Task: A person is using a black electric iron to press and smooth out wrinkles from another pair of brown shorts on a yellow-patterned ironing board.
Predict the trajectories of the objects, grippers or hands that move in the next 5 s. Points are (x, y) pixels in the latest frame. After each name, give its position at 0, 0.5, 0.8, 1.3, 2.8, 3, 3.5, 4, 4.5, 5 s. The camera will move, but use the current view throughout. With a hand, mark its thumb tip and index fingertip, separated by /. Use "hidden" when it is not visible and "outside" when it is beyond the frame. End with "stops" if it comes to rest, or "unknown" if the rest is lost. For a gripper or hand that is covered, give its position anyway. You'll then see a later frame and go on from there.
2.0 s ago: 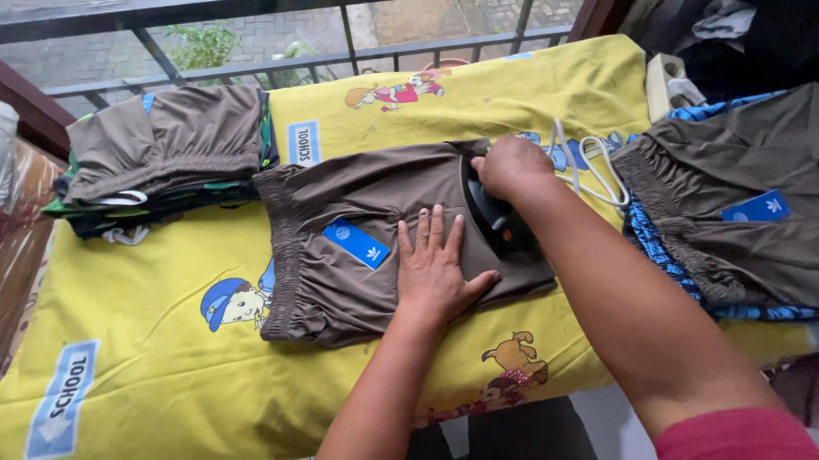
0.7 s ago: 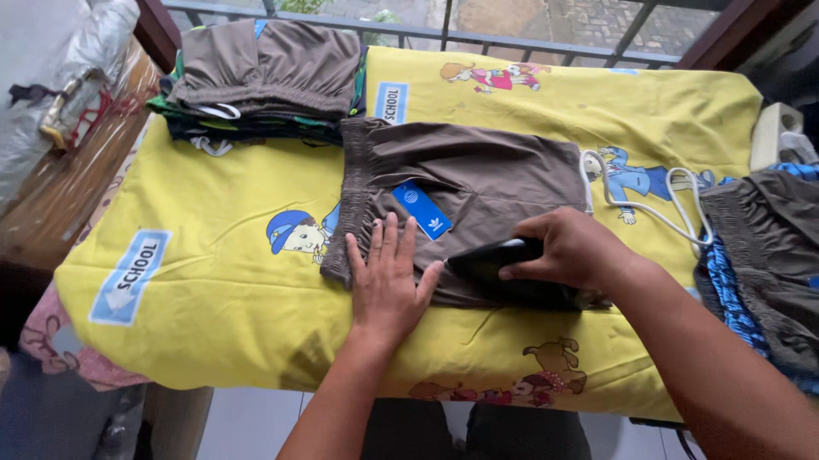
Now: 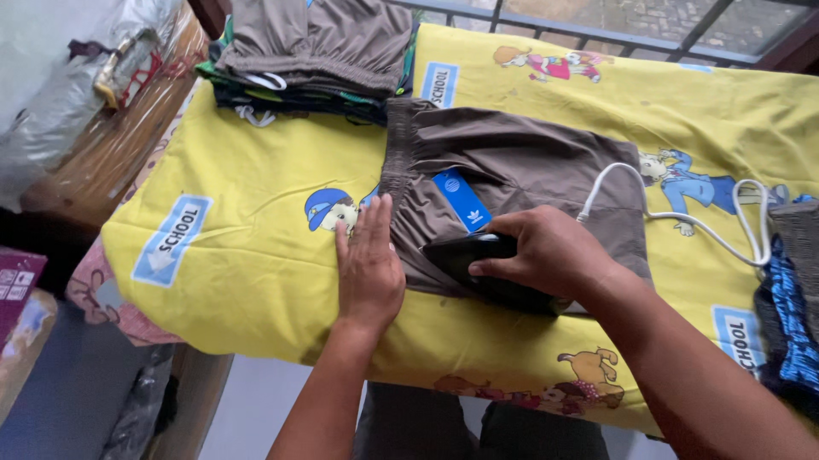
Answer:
black electric iron: (496, 272) (453, 251) (434, 254) (414, 246) (503, 210) (533, 222) (629, 239) (626, 198) (632, 194) (615, 171)
left hand: (386, 245)/(389, 196) (369, 255)/(347, 193) (366, 257)/(335, 195) (366, 257)/(326, 197) (466, 257)/(450, 191) (466, 254)/(447, 189) (474, 253)/(478, 196) (485, 215)/(486, 198) (519, 179)/(508, 136) (514, 185)/(501, 124)
right hand: (479, 272)/(487, 249) (425, 233)/(454, 222) (409, 242)/(438, 228) (379, 222)/(409, 213) (470, 183)/(499, 173) (504, 191)/(535, 187) (623, 198)/(654, 201) (615, 166)/(638, 159) (615, 161)/(635, 153) (592, 148)/(606, 143)

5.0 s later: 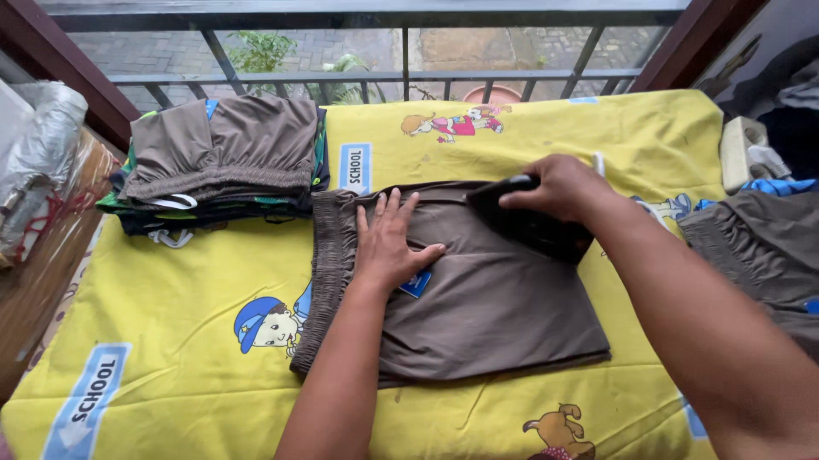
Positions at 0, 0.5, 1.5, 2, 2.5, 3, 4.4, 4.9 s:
black electric iron: (531, 220) (455, 212) (381, 219) (390, 220) (482, 215) (539, 257) (633, 295) (645, 293)
left hand: (442, 251)/(417, 194) (374, 212)/(367, 168) (271, 212)/(262, 187) (332, 203)/(322, 176) (396, 229)/(372, 198) (395, 227)/(371, 195) (564, 346)/(563, 338) (571, 349)/(565, 337)
right hand: (504, 204)/(517, 193) (427, 197)/(445, 183) (353, 218)/(368, 196) (354, 208)/(378, 191) (449, 200)/(476, 187) (514, 217)/(548, 220) (622, 251)/(650, 256) (646, 251)/(654, 265)

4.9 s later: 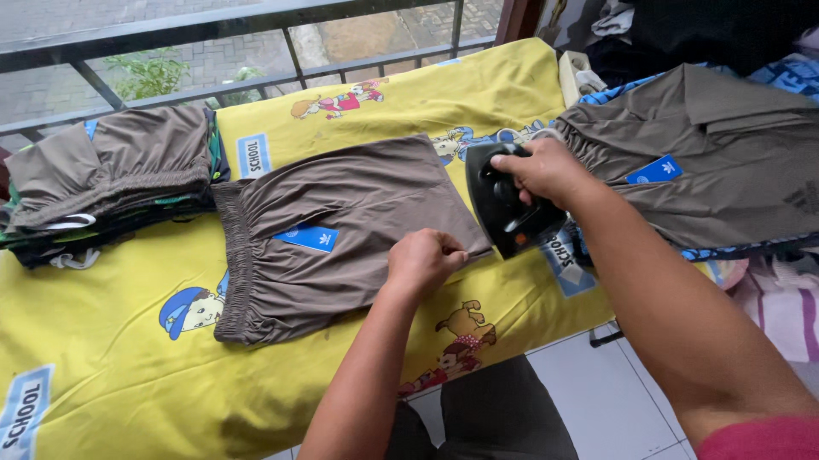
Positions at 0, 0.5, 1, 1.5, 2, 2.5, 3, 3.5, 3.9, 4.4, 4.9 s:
black electric iron: (509, 198) (497, 224) (446, 197) (444, 228) (454, 224) (403, 239) (403, 250) (380, 271) (351, 286) (299, 309) (345, 296)
left hand: (464, 258)/(460, 252) (374, 196)/(377, 193) (302, 192)/(280, 182) (382, 288)/(356, 266) (368, 302)/(337, 275) (367, 305)/(335, 275) (366, 314)/(330, 282) (340, 349)/(303, 305) (293, 340)/(268, 299) (204, 360)/(195, 334) (326, 314)/(299, 276)
right hand: (500, 163)/(510, 174) (471, 194)/(494, 211) (424, 154)/(447, 156) (417, 203)/(446, 201) (423, 209)/(455, 198) (381, 246)/(389, 221) (385, 256)/(397, 233) (359, 277)/(369, 254) (328, 293)/(343, 268) (290, 320)/(301, 294) (321, 303)/(321, 284)

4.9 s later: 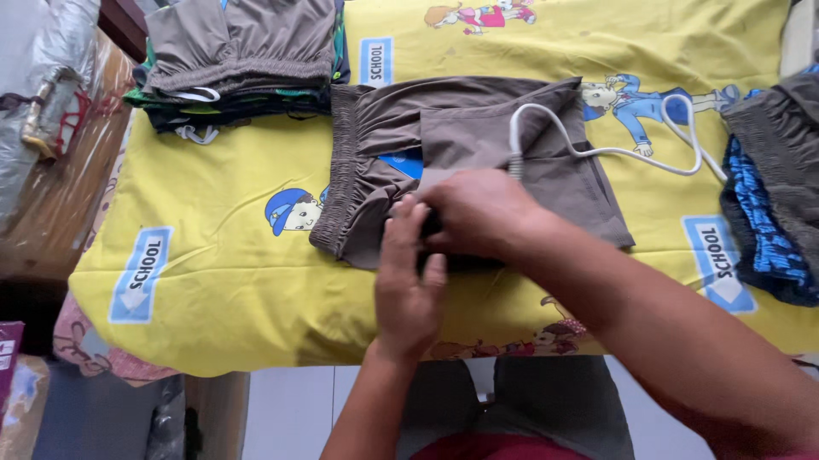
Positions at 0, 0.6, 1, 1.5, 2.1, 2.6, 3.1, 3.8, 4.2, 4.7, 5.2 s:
black electric iron: (454, 239) (578, 180) (572, 158) (566, 143) (570, 139) (567, 136) (527, 132) (491, 125) (431, 106) (527, 109) (568, 145)
left hand: (438, 255)/(421, 206) (531, 285)/(502, 226) (529, 286)/(502, 228) (467, 120)/(466, 77) (446, 138)/(442, 129) (445, 115)/(410, 102) (474, 186)/(465, 199) (461, 190)/(458, 197) (457, 184)/(457, 188) (432, 183)/(443, 162) (437, 177)/(436, 156)
right hand: (429, 240)/(430, 219) (552, 143)/(597, 134) (555, 107)/(581, 136) (560, 89)/(587, 97) (557, 89)/(582, 93) (546, 97)/(568, 100) (500, 121)/(513, 103) (462, 122)/(476, 106) (397, 98)/(413, 80) (501, 90)/(524, 78) (544, 109)/(581, 106)

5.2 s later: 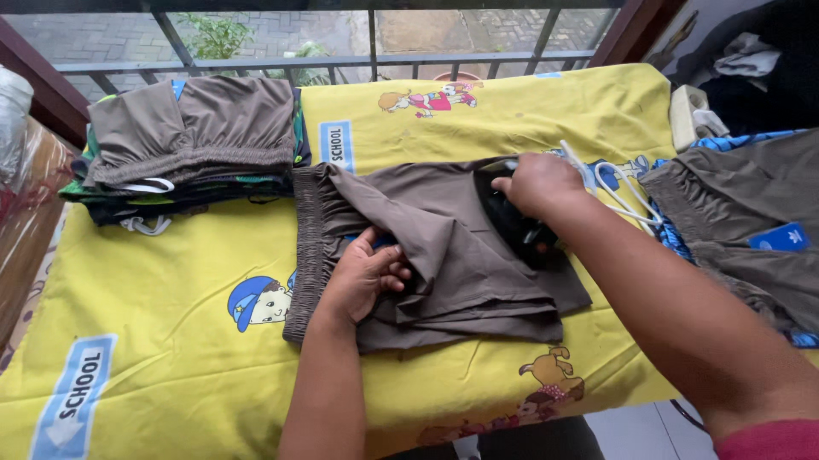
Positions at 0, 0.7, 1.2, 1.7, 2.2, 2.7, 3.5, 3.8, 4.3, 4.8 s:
black electric iron: (518, 212) (599, 197) (608, 190) (608, 190) (608, 190) (608, 190) (608, 190) (609, 194) (581, 197) (531, 236)
brown shorts with blue tag: (433, 256) (431, 255) (432, 252) (432, 251) (444, 251) (437, 219) (448, 237) (443, 245) stops
left hand: (404, 251)/(400, 229) (405, 256)/(405, 216) (402, 250)/(390, 202) (481, 320)/(476, 296) (351, 193)/(344, 158) (307, 163)/(315, 148) (366, 352)/(366, 326) (471, 285)/(458, 239) (492, 317)/(464, 254) (490, 322)/(460, 253)
right hand: (494, 183)/(525, 178) (572, 160)/(611, 121) (473, 217)/(465, 193) (504, 185)/(507, 162) (492, 177)/(490, 159) (532, 124)/(524, 124) (589, 279)/(561, 271) (595, 171)/(625, 139) (591, 169)/(596, 134) (531, 205)/(522, 177)

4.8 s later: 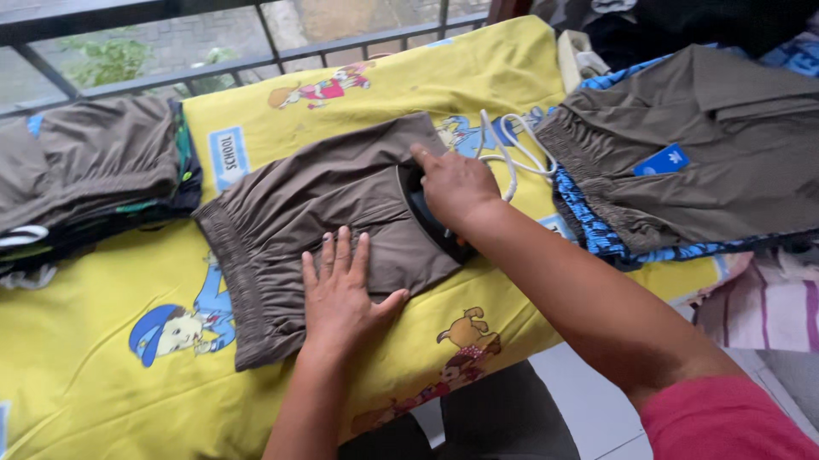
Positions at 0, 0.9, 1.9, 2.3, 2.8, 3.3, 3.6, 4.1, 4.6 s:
black electric iron: (438, 207) (454, 196) (421, 155) (373, 178) (348, 187) (275, 197) (332, 173) (442, 185) (434, 205)
left hand: (405, 299)/(365, 238) (422, 250)/(382, 203) (366, 244)/(313, 199) (366, 248)/(304, 203) (338, 224)/(257, 185) (261, 213)/(205, 206) (328, 218)/(281, 195) (344, 227)/(298, 202) (357, 240)/(313, 204)
right hand: (427, 176)/(416, 149) (440, 167)/(435, 134) (394, 130)/(399, 107) (346, 166)/(347, 139) (323, 182)/(313, 155) (243, 193)/(241, 172) (303, 164)/(304, 146) (410, 160)/(439, 153) (400, 178)/(428, 175)

